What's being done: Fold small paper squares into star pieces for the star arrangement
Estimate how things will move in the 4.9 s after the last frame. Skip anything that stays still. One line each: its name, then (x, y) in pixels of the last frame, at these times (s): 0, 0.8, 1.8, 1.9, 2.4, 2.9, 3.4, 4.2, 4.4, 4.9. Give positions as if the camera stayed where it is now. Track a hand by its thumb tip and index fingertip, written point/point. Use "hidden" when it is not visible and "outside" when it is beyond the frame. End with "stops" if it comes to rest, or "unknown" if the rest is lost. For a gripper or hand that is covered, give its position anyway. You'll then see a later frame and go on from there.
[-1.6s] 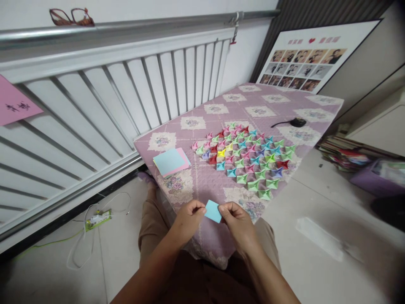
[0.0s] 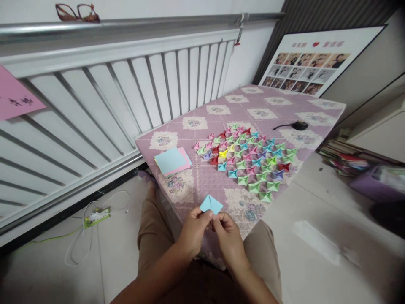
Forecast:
light blue folded paper: (211, 205) (210, 219) (211, 221) (210, 222) (209, 222) (206, 221) (202, 222) stops
left hand: (214, 212)/(213, 215) (208, 222)/(208, 225) (208, 213)/(209, 213) (208, 212)/(209, 216) (203, 215)/(206, 217) (196, 217)/(200, 214) (196, 219)/(200, 220) (198, 227)/(200, 227) (199, 225)/(198, 227) (197, 224)/(197, 225)
right hand: (212, 214)/(213, 224) (213, 208)/(213, 213) (214, 208)/(214, 215) (213, 208)/(214, 216) (212, 209)/(213, 216) (215, 211)/(214, 210) (209, 228)/(203, 223) (206, 230)/(203, 223) (206, 229)/(203, 223) (207, 226)/(205, 224)

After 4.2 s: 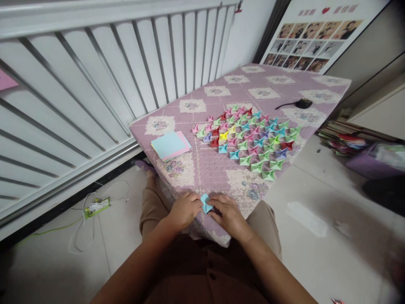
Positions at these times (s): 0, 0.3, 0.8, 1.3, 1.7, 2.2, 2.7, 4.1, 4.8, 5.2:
left hand: (201, 208)/(203, 208) (202, 207)/(201, 208) (200, 205)/(200, 206) (199, 201)/(198, 204) (200, 200)/(197, 202) (200, 198)/(197, 200) (199, 198)/(197, 200) (204, 204)/(209, 202) (199, 207)/(207, 202) (193, 208)/(200, 203)
right hand: (210, 211)/(206, 204) (209, 210)/(207, 204) (210, 207)/(208, 205) (210, 203)/(212, 205) (210, 201)/(214, 204) (210, 199)/(215, 202) (210, 198)/(215, 202) (212, 197)/(214, 199) (209, 213)/(207, 202) (213, 215)/(211, 204)

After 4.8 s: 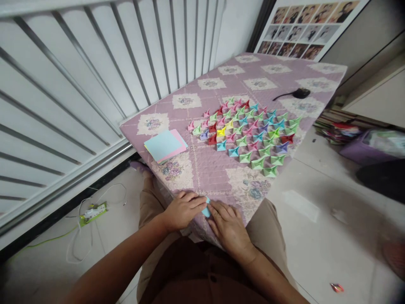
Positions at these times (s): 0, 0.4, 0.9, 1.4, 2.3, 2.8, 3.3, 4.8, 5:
left hand: (199, 212)/(208, 206) (193, 212)/(200, 206) (194, 211)/(200, 207) (202, 214)/(200, 208) (204, 214)/(198, 207) (203, 211)/(199, 206) (201, 201)/(201, 204) (205, 204)/(204, 204) (205, 204)/(204, 204)
right hand: (210, 218)/(207, 206) (215, 219)/(212, 207) (217, 216)/(214, 206) (211, 219)/(215, 212) (210, 218)/(212, 206) (215, 208)/(216, 211) (217, 206)/(217, 209) (216, 205)/(214, 204) (213, 205)/(210, 204)

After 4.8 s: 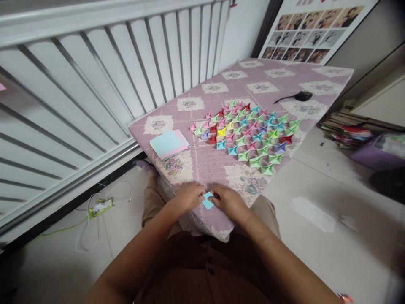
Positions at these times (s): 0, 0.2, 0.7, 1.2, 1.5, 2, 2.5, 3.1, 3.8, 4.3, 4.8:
left hand: (203, 197)/(203, 197) (203, 197)/(202, 197) (202, 197)/(202, 199) (201, 202)/(200, 202) (202, 203)/(202, 202) (201, 212)/(209, 203) (201, 214)/(209, 204) (202, 213)/(208, 204) (201, 210)/(204, 200) (201, 205)/(203, 198) (198, 208)/(202, 198)
right hand: (213, 197)/(212, 197) (210, 197)/(207, 197) (213, 198)/(213, 202) (215, 203)/(215, 207) (215, 204)/(212, 204) (217, 207)/(211, 202) (215, 198)/(217, 199) (217, 196)/(222, 191) (210, 195)/(217, 180) (216, 196)/(221, 182) (219, 196)/(219, 185)

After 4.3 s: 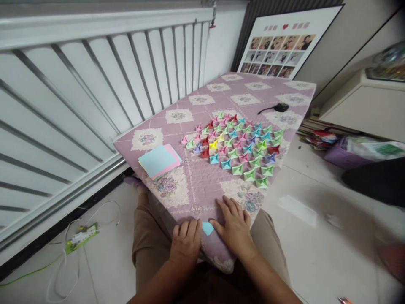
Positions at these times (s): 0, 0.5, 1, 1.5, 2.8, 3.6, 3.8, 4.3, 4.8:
light blue folded paper: (208, 228) (208, 230) (206, 230) (207, 228) (211, 231) (208, 232) (208, 235) (209, 241) (211, 239)
left hand: (199, 232)/(201, 222) (196, 236)/(200, 223) (199, 230)/(202, 224) (202, 222)/(202, 223) (206, 233)/(209, 234) (208, 236)/(208, 222) (206, 235)/(209, 225) (206, 240)/(212, 232) (208, 245)/(217, 239)
right hand: (214, 218)/(218, 201) (218, 219)/(217, 206) (212, 232)/(206, 225) (210, 232)/(207, 224) (218, 231)/(220, 239) (218, 238)/(215, 233) (216, 243)/(215, 243) (213, 245)/(215, 251) (217, 242)/(216, 246)

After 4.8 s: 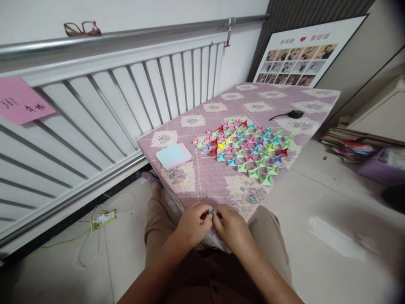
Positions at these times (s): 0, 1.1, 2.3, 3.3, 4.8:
left hand: (208, 215)/(216, 212) (205, 214)/(212, 207) (206, 216)/(205, 200) (208, 219)/(207, 224) (207, 215)/(205, 218)
right hand: (215, 215)/(214, 218) (212, 211)/(209, 210) (215, 212)/(212, 206) (209, 207)/(211, 216) (213, 210)/(214, 215)

